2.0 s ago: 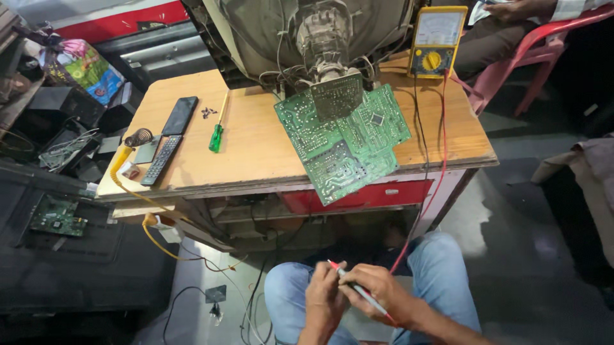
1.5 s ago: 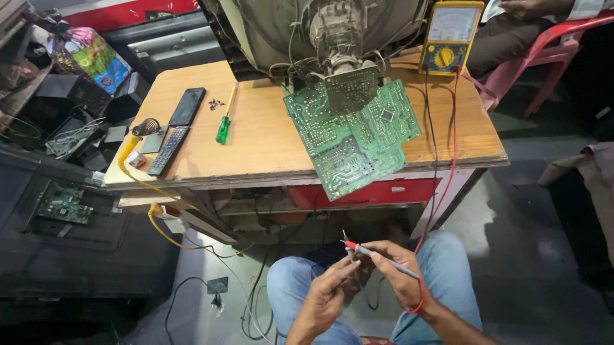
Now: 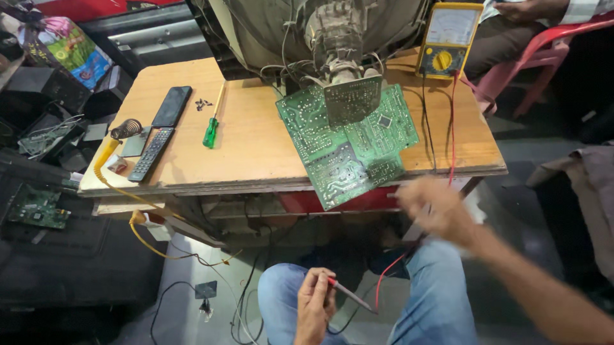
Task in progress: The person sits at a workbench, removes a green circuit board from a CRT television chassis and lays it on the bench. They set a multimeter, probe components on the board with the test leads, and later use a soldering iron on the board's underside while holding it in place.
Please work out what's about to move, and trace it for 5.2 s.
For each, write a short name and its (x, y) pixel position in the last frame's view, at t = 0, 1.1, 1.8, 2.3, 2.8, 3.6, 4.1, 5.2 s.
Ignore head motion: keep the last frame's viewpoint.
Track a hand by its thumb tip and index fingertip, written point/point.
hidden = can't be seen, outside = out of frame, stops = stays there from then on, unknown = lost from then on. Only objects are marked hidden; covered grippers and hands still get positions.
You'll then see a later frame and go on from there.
grey test probe with red tip and red lead: (349, 293) hidden hidden hidden hidden (344, 276) (350, 275) (349, 281)
left hand: (323, 276)/(330, 280) (359, 291)/(360, 300) (358, 291)/(360, 301) (361, 293)/(362, 302) (355, 292)/(358, 301) (326, 257)/(335, 261) (328, 263)/(339, 265) (326, 269)/(336, 269)
right hand: (410, 205)/(406, 196) (441, 61)/(441, 55) (437, 58)/(457, 52) (437, 57)/(456, 57) (440, 55)/(454, 56) (353, 294)/(347, 283) (359, 286)/(353, 279) (359, 293)/(353, 283)

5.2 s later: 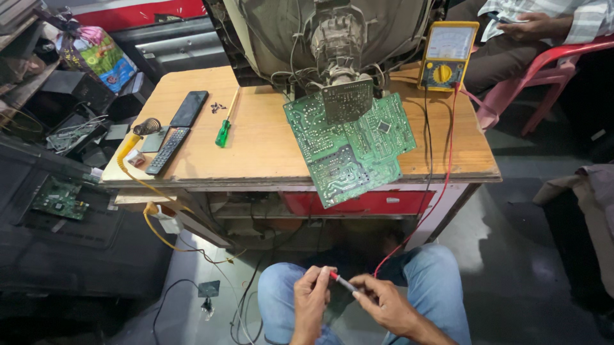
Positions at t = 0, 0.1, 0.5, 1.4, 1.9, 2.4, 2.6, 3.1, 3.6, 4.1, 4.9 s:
grey test probe with red tip and red lead: (347, 284) (351, 279) (356, 277) (394, 195) (401, 134) (383, 135) (381, 135) (378, 135) stops
grey test probe with black lead: hidden (326, 291) (350, 322) (310, 223) (287, 128) (293, 118) stops
left hand: (325, 270)/(335, 271) (321, 270)/(330, 266) (350, 293)/(348, 284) (331, 213)/(334, 201) (309, 126)/(304, 117) (312, 120)/(308, 110) (313, 119)/(306, 109) (316, 118)/(310, 103) (320, 116)/(312, 103) stops
right hand: (357, 295)/(351, 286) (361, 290)/(356, 278) (357, 293)/(352, 290) (399, 211)/(385, 199) (401, 138)/(396, 126) (376, 130)/(374, 122) (372, 131)/(369, 123) (365, 133)/(363, 122) stops

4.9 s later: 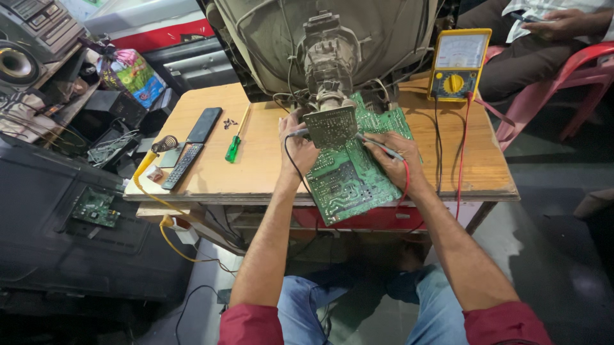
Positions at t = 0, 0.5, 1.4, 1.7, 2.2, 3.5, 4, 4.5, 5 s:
left hand: (325, 132)/(321, 120) (326, 132)/(321, 120) (326, 131)/(321, 119) (326, 131)/(321, 119) (327, 131)/(321, 120) (328, 131)/(321, 120) (324, 129)/(320, 118) (321, 126)/(310, 114) (321, 127)/(312, 117)

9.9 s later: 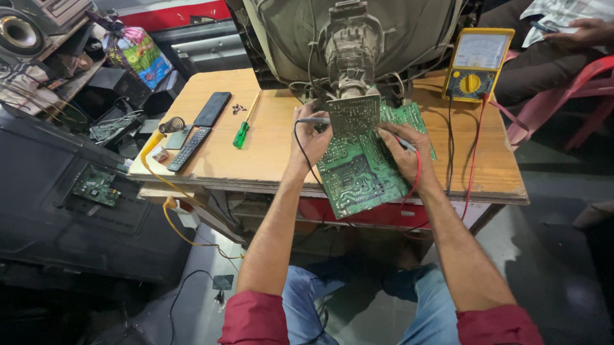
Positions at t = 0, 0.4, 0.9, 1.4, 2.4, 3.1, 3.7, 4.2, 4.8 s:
grey test probe with red tip and red lead: (399, 140) (398, 140) (412, 135) (420, 158) hidden hidden hidden hidden hidden
grey test probe with black lead: (314, 121) (314, 120) (326, 117) (310, 184) hidden hidden hidden hidden hidden
yellow soldering iron: (152, 144) (152, 144) (152, 144) (152, 144) (152, 144) (152, 144) (173, 158) (347, 235) (408, 226)
small red and white flux box: (160, 155) (160, 155) (160, 155) (160, 155) (160, 155) (165, 156) (150, 242) (325, 248) (373, 236)
left hand: (333, 122)/(325, 113) (334, 121)/(326, 112) (345, 121)/(331, 103) (327, 183)/(318, 181) (158, 177)/(163, 185) (168, 153)/(159, 150) (150, 232)/(152, 231) (334, 249)/(333, 245) (389, 240)/(390, 231)
right hand: (382, 135)/(380, 125) (381, 135)/(380, 126) (395, 129)/(394, 122) (413, 157)/(408, 151) (388, 301)/(381, 293) (212, 175)/(207, 160) (173, 165)/(173, 155) (343, 250)/(336, 235) (393, 242)/(399, 238)

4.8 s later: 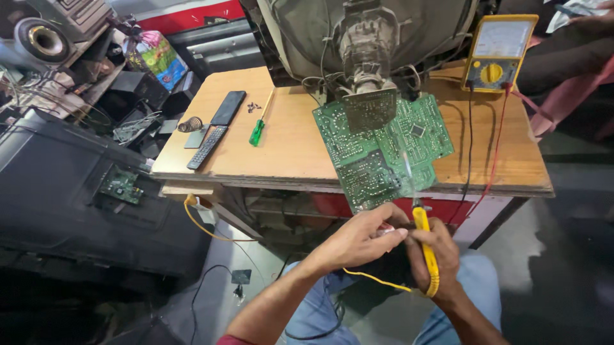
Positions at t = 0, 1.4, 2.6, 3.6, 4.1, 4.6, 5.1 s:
yellow soldering iron: (421, 220) (450, 185) (427, 170) (408, 180) stops
left hand: (401, 234)/(403, 225) (351, 128)/(355, 114) (360, 130)/(357, 122) stops
right hand: (406, 236)/(412, 232) (452, 189)/(451, 174) (426, 171)/(427, 161) (403, 182)/(409, 170) stops

